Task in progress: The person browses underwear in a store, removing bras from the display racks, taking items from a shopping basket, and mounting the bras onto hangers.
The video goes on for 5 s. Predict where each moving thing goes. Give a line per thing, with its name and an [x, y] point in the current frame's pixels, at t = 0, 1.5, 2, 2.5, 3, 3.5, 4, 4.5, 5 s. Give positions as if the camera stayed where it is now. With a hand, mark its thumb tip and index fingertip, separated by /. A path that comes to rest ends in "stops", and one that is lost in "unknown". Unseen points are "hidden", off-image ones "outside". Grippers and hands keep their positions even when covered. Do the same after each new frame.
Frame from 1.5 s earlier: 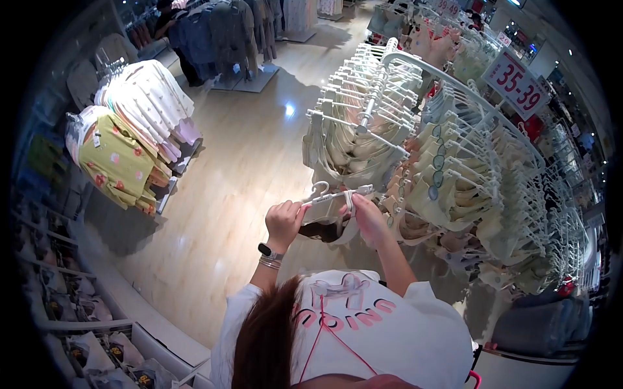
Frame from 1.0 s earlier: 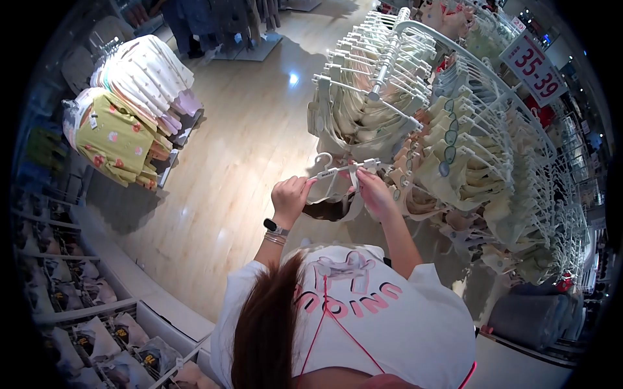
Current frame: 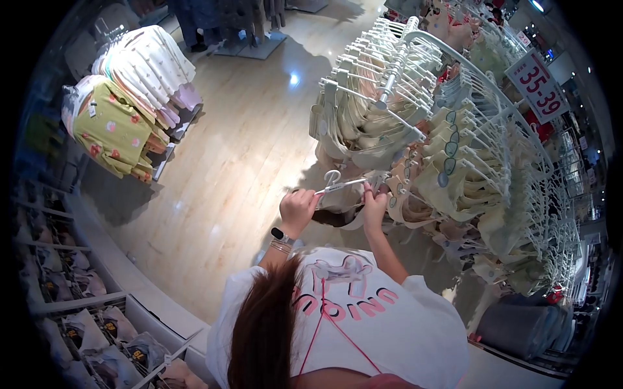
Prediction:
white plastic clip hanger: [341, 185] [329, 184] [336, 186] [340, 182] [332, 197] [335, 198] [335, 201] [320, 215] [325, 195]
brown and beige bra: [335, 217] [322, 200] [324, 213] [330, 201] [325, 219] [329, 208] [331, 217] [317, 218] [327, 201]
left hand: [319, 196]/[313, 198] [310, 186]/[301, 188] [311, 190]/[301, 192] [315, 189]/[306, 191] [312, 203]/[304, 206] [316, 205]/[309, 207] [313, 208]/[305, 210] [312, 213]/[308, 203] [281, 300]/[282, 304]
right hand: [367, 184]/[367, 186] [361, 173]/[364, 168] [387, 182]/[373, 179] [361, 190]/[360, 185] [358, 202]/[359, 200] [365, 201]/[365, 198] [365, 205]/[368, 199] [340, 222]/[341, 221] [343, 205]/[344, 203]

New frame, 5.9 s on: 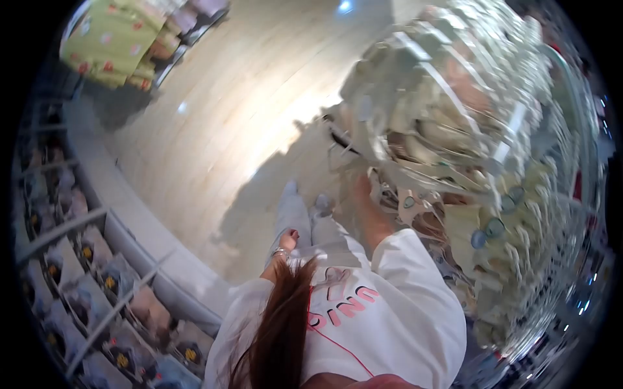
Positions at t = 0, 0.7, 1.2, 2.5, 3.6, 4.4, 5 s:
black shopping basket with pink handle: hidden [379, 334] [379, 334] [379, 334] [386, 344] [392, 351] [399, 351]
left hand: [296, 230]/[297, 232] [259, 190]/[255, 194] [292, 267]/[286, 264] [385, 307]/[382, 304] [393, 383]/[393, 381] [397, 379]/[398, 379] [397, 379]/[398, 378]
right hand: [353, 180]/[360, 174] [325, 299]/[324, 298] [242, 353]/[241, 350] [341, 368]/[340, 365] [363, 382]/[362, 380] [364, 379]/[362, 377] [383, 337]/[382, 335]

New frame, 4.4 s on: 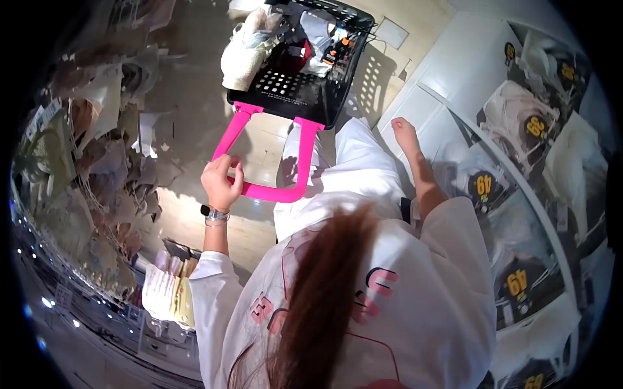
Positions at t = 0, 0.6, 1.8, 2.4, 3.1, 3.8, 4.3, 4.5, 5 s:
black shopping basket with pink handle: [300, 60] [293, 44] [265, 89] [265, 89] [265, 89] [265, 89] [265, 89] [283, 84] [273, 128]
red bra: [297, 54] [300, 54] [346, 19] [323, 120] [293, 126] [290, 52] [335, 88] [320, 119] [290, 139]
left hand: [239, 165]/[237, 163] [239, 164]/[230, 168] [235, 145]/[235, 126] [176, 254]/[201, 245] [264, 228]/[275, 230] [218, 202]/[228, 213] [227, 122]/[234, 131] [239, 151]/[241, 161] [268, 194]/[273, 198]
right hand: [394, 123]/[391, 122] [306, 62]/[308, 58] [444, 84]/[416, 59] [406, 177]/[398, 162] [271, 149]/[276, 139] [386, 61]/[377, 60] [410, 87]/[407, 86] [353, 126]/[347, 125] [311, 195]/[303, 185]

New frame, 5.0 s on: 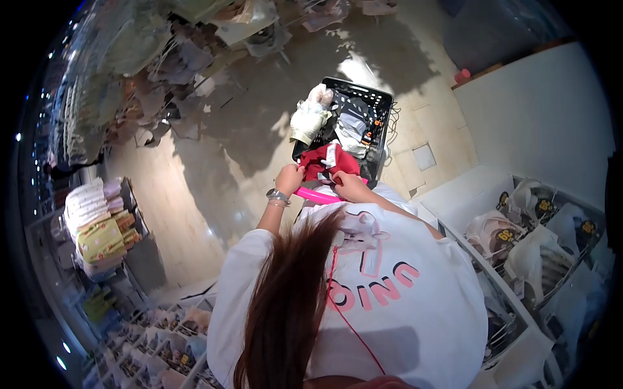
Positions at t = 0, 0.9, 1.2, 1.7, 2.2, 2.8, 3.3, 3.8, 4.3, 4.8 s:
black shopping basket with pink handle: [344, 131] [308, 136] [288, 142] [281, 138] [250, 160] [196, 196] [166, 207] [151, 222] [140, 239] [134, 250]
red bra: [328, 161] [316, 169] [307, 171] [308, 139] [268, 147] [196, 190] [159, 201] [144, 216] [131, 234] [124, 248]
left hand: [303, 168]/[300, 176] [323, 191]/[323, 192] [322, 183]/[325, 188] [322, 136]/[333, 148] [267, 142]/[278, 149] [195, 193]/[207, 197] [157, 212]/[165, 213] [136, 229]/[142, 230] [126, 244]/[130, 245] [121, 256]/[125, 256]
right hand: [338, 186]/[335, 177] [350, 160]/[356, 159] [331, 147]/[337, 145] [319, 113]/[320, 110] [270, 123]/[269, 120] [182, 170]/[184, 167] [152, 193]/[154, 191] [138, 211]/[140, 208] [127, 229]/[129, 228] [120, 245]/[121, 244]

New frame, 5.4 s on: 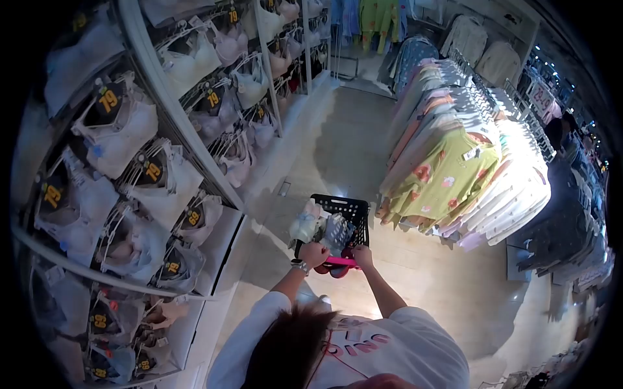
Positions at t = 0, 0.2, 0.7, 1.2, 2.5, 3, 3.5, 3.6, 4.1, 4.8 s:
black shopping basket with pink handle: [336, 225] [343, 201] [355, 152] [353, 122] [352, 81] stops
red bra: [334, 268] [340, 233] [357, 161] [360, 122] [339, 48] [318, 64] [305, 68] [305, 68] [323, 76] [333, 68]
white plastic clip hanger: hidden hidden hidden hidden hidden hidden hidden hidden [311, 75] [326, 62]
left hand: [327, 250]/[321, 254] [334, 215]/[328, 219] [351, 145]/[347, 150] [356, 108]/[353, 111] [325, 46]/[322, 46] [307, 64]/[309, 65] [304, 69]/[306, 71] [304, 70]/[306, 72] [311, 70]/[314, 72] [322, 64]/[324, 66]
right hand: [352, 250]/[352, 253] [360, 213]/[360, 216] [373, 146]/[373, 149] [372, 118]/[372, 120] [356, 46]/[356, 47] [321, 59]/[324, 59] [302, 62]/[300, 62] [304, 62]/[301, 62] [324, 73]/[324, 74] [340, 64]/[340, 63]

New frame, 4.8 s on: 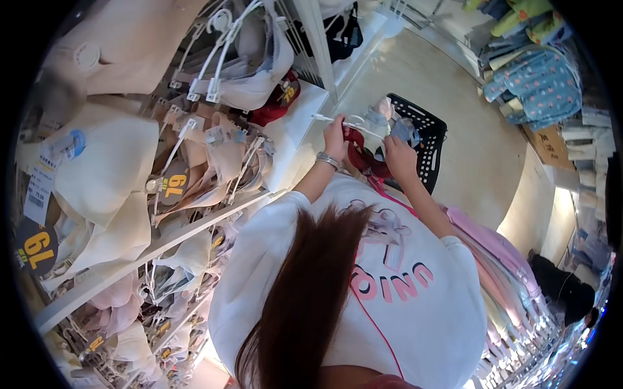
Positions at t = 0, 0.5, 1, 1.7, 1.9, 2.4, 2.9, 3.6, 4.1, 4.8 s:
red bra: [364, 159] [358, 159] [354, 162] [348, 159] [354, 168] [362, 168] [361, 164] [356, 163] [374, 159] [380, 156]
white plastic clip hanger: [352, 124] [350, 108] [347, 108] [335, 128] [339, 133] [353, 154] [342, 143] [350, 139] [363, 140] [366, 103]
left hand: [341, 115]/[346, 121] [329, 119]/[336, 127] [322, 120]/[333, 120] [325, 119]/[330, 125] [333, 131]/[339, 138] [335, 140]/[341, 145] [332, 135]/[340, 139] [310, 131]/[318, 137] [339, 150]/[328, 142] [332, 116]/[322, 118]
right hand: [389, 147]/[388, 143] [379, 138]/[381, 139] [378, 135]/[382, 136] [370, 152]/[372, 152] [374, 162]/[375, 159] [379, 174]/[380, 169] [374, 169]/[375, 167] [389, 162]/[389, 157] [402, 149]/[404, 146] [433, 140]/[419, 128]

